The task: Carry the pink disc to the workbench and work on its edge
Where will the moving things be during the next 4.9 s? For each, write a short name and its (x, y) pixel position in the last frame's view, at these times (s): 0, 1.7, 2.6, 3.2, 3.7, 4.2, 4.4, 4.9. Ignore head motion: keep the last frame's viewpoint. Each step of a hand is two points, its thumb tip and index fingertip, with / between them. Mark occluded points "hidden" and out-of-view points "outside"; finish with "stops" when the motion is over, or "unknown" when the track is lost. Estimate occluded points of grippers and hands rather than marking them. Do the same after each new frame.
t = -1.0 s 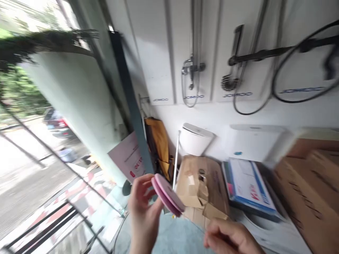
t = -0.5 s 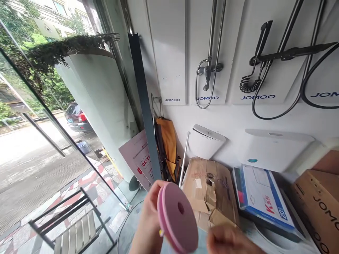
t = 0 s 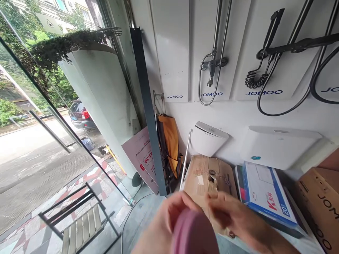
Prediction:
pink foam disc spool: (194, 236) (186, 197) (188, 226) (181, 208) (198, 235) (210, 246) (189, 227) (200, 247)
left hand: (199, 230)/(194, 218) (186, 194)/(178, 188) (195, 213)/(197, 213) (185, 198)/(185, 202) (207, 240)/(191, 214) (208, 251)/(201, 223) (196, 217)/(184, 207) (208, 246)/(194, 221)
right hand: (206, 207)/(218, 222) (209, 231)/(214, 247) (206, 202)/(212, 213) (207, 214)/(213, 226) (204, 216)/(212, 228) (210, 209)/(214, 222) (209, 239)/(220, 253) (211, 215)/(218, 233)

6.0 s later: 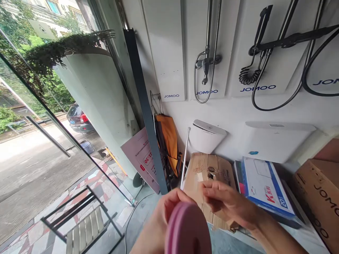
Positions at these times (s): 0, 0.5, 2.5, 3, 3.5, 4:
pink foam disc spool: (188, 231) (203, 232) hidden hidden hidden hidden
right hand: (201, 197)/(211, 211) (203, 187)/(210, 203) unknown

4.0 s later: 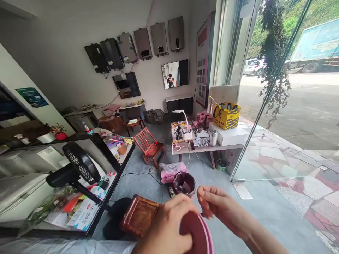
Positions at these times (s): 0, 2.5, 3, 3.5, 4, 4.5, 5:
pink foam disc spool: (196, 234) hidden hidden hidden (178, 122) (176, 123) (176, 124)
right hand: (198, 192)/(201, 204) (179, 132)/(180, 132) unknown

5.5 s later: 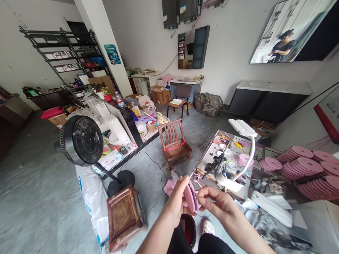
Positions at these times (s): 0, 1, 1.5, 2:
left hand: (188, 175)/(193, 188) (191, 177)/(202, 197) stops
right hand: (199, 197)/(199, 204) (196, 201)/(196, 207) (201, 203)/(198, 211) (195, 202)/(201, 205)

